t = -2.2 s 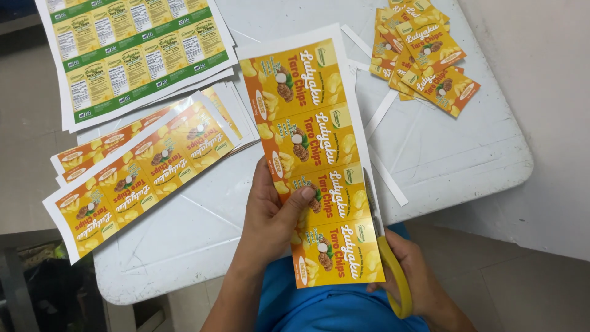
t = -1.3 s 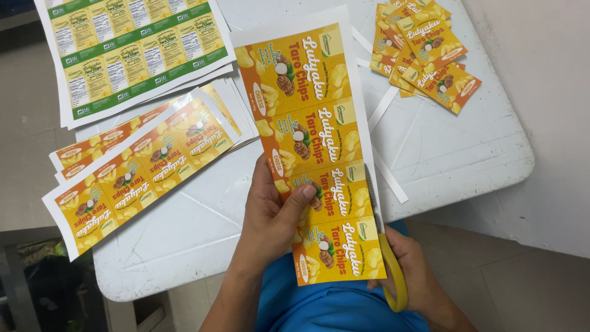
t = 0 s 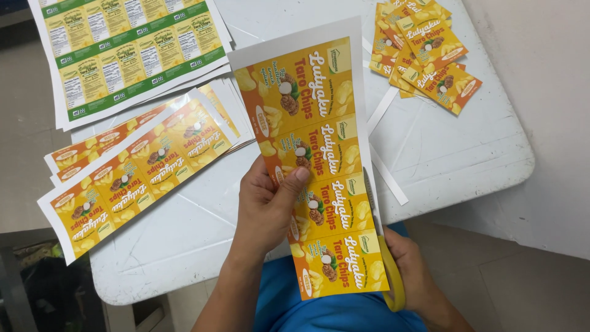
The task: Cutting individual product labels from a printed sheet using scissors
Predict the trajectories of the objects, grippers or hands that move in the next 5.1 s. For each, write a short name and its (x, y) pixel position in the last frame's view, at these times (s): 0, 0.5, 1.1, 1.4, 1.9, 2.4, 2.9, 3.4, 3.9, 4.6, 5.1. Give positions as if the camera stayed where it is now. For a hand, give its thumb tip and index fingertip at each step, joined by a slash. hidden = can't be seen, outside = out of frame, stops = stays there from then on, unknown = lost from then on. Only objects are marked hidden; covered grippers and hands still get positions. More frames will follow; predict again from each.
strip of yellow taro chips labels: (315, 166) (315, 167) (325, 187) (324, 187) (325, 186) (337, 207) (336, 206) (335, 206) (335, 212) (336, 227) (336, 228)
yellow-handled scissors: (385, 249) (385, 250) (388, 247) (387, 246) (388, 246) (393, 240) (392, 241) (391, 239) (390, 241) stops
left hand: (307, 171)/(302, 153) (307, 172)/(304, 154) (315, 184)/(315, 168) (315, 184)/(314, 169) (316, 184)/(315, 170) (324, 200)/(325, 186) (325, 199)/(324, 183) (323, 199)/(324, 183) (320, 170)/(323, 167) (320, 187)/(321, 197) (322, 189)/(322, 201)
right hand: (359, 275)/(351, 231) (360, 272)/(352, 232) (361, 260)/(353, 231) (359, 266)/(352, 231) (359, 258)/(352, 229) (364, 252)/(355, 222) (360, 265)/(355, 222) stops

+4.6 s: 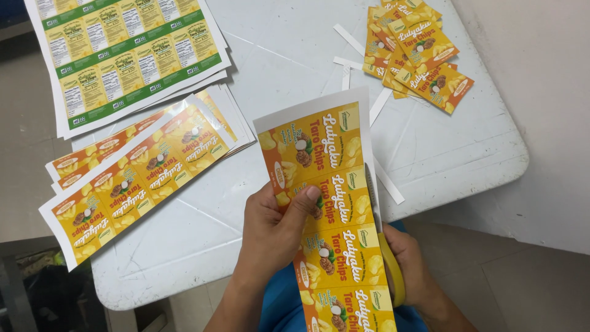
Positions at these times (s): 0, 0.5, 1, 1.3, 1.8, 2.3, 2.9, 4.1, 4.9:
strip of yellow taro chips labels: (331, 228) (331, 230) (336, 241) (336, 241) (337, 241) (339, 249) (340, 250) (342, 257) (340, 256)
yellow-handled scissors: (385, 243) (385, 243) (387, 238) (386, 237) (386, 236) (388, 236) (388, 234) (390, 227) (387, 207)
left hand: (315, 189)/(316, 199) (316, 191)/(317, 203) (323, 205)/(327, 213) (324, 204)/(331, 197) (324, 203)/(331, 200) (325, 211)/(325, 223) (326, 213)/(326, 225) (332, 221)/(340, 217) (327, 216)/(322, 239)
right hand: (358, 267)/(352, 232) (357, 262)/(351, 231) (367, 249)/(350, 224) (365, 248)/(351, 224) (356, 257)/(353, 225) (362, 246)/(353, 223) (355, 256)/(353, 220) (359, 241)/(354, 214) (356, 222)/(352, 198)

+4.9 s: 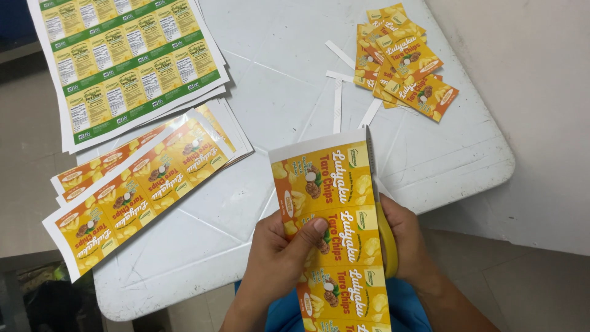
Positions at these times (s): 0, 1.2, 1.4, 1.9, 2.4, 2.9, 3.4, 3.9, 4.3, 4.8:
strip of yellow taro chips labels: (336, 260) (253, 223) (249, 214) (256, 198) (308, 244) (264, 209) (188, 200) (199, 186) (219, 203) (220, 205)
yellow-handled scissors: (382, 212) (333, 17) (347, 57) (390, 245) (431, 192) (418, 171) (352, 170) (351, 247) (364, 234) (366, 235)
long white paper offcut: hidden (402, 178) (402, 178) (402, 178) (402, 178) (402, 178) (394, 211) (390, 216) stops
left hand: (323, 222)/(319, 244) (239, 205)/(241, 191) (243, 197)/(224, 187) (255, 166)/(260, 157) (268, 210)/(283, 222) (296, 210)/(306, 207) (234, 196)/(212, 178) (243, 185)/(232, 169) (263, 200)/(256, 187) (266, 203)/(259, 190)
right hand: (352, 228)/(347, 204) outside (337, 37)/(322, 18) (397, 270)/(366, 227) (392, 212)/(405, 187) (387, 189)/(402, 164) (352, 187)/(360, 162) (364, 279)/(330, 237) (373, 262)/(340, 220) (377, 264)/(339, 221)

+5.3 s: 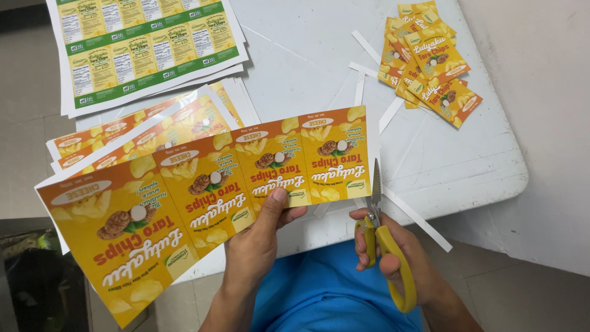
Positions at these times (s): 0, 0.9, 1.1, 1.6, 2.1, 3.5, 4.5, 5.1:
strip of yellow taro chips labels: (230, 187) (231, 189) (231, 191) (230, 190) (233, 189) (239, 204) (243, 214) (242, 216)
yellow-handled scissors: (380, 232) (380, 231) (377, 232) (377, 230) (376, 228) (381, 228) (390, 226) (389, 221)
left hand: (280, 190)/(272, 173) (281, 191)/(270, 176) (279, 195)/(271, 179) (280, 193)/(267, 175) (280, 194)/(274, 176) (287, 208)/(278, 191) (293, 220)/(289, 205) (290, 222)/(286, 206)
right hand: (394, 261)/(351, 215) (387, 261)/(351, 219) (385, 262)/(351, 221) (382, 259)/(352, 221) (377, 260)/(353, 220) (379, 261)/(356, 229) (385, 253)/(364, 234) (387, 249)/(364, 231)

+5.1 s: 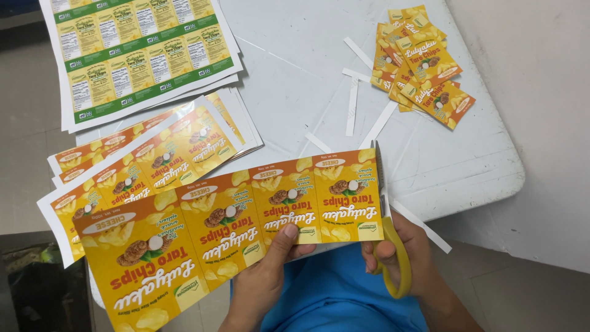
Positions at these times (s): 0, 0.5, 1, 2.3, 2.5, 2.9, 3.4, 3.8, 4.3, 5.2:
strip of yellow taro chips labels: (242, 223) (232, 212) (283, 195) (379, 97) (377, 98) (375, 98) (373, 98) (374, 98) (382, 95) (377, 107)
yellow-handled scissors: (387, 223) (382, 207) (407, 191) (445, 176) (446, 176) (446, 175) (442, 176) (438, 175) stops
left hand: (290, 228)/(286, 211) (279, 215)/(273, 204) (306, 217)/(302, 196) (405, 116)/(411, 127) (404, 117)/(408, 127) (402, 118)/(405, 126) (399, 121)/(401, 129) (399, 119)/(397, 120) (395, 118)/(388, 118) (388, 126)/(386, 127)
right hand: (386, 252)/(364, 234) (417, 191)/(367, 228) (372, 211)/(386, 200) (459, 188)/(409, 168) (462, 189)/(409, 167) (461, 188)/(408, 170) (454, 190)/(406, 174) (443, 191)/(405, 174) (437, 192)/(407, 174) (433, 191)/(407, 174)

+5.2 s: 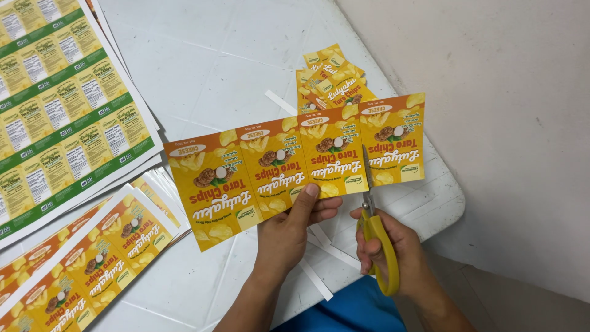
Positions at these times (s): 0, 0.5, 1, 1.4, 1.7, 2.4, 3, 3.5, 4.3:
strip of yellow taro chips labels: (301, 163) (306, 166) (306, 168) (310, 170) (312, 172) (306, 174) (284, 176) (278, 166) (278, 139)
yellow-handled scissors: (373, 219) (376, 217) (377, 213) (381, 209) (385, 206) (381, 202) (381, 195) (393, 186) (375, 244)
left hand: (313, 184)/(317, 179) (317, 188)/(324, 185) (319, 190)/(324, 187) (321, 192)/(328, 189) (323, 194)/(332, 193) (324, 195)/(335, 196) (321, 191)/(331, 194) (316, 186)/(314, 183) (285, 175)/(292, 166)
right hand: (369, 243)/(350, 217) (376, 240)/(351, 215) (374, 235)/(352, 208) (376, 231)/(360, 219) (375, 224)/(361, 218) (374, 218)/(360, 214) (360, 200)/(352, 195) (360, 204)/(373, 177) (391, 272)/(348, 234)

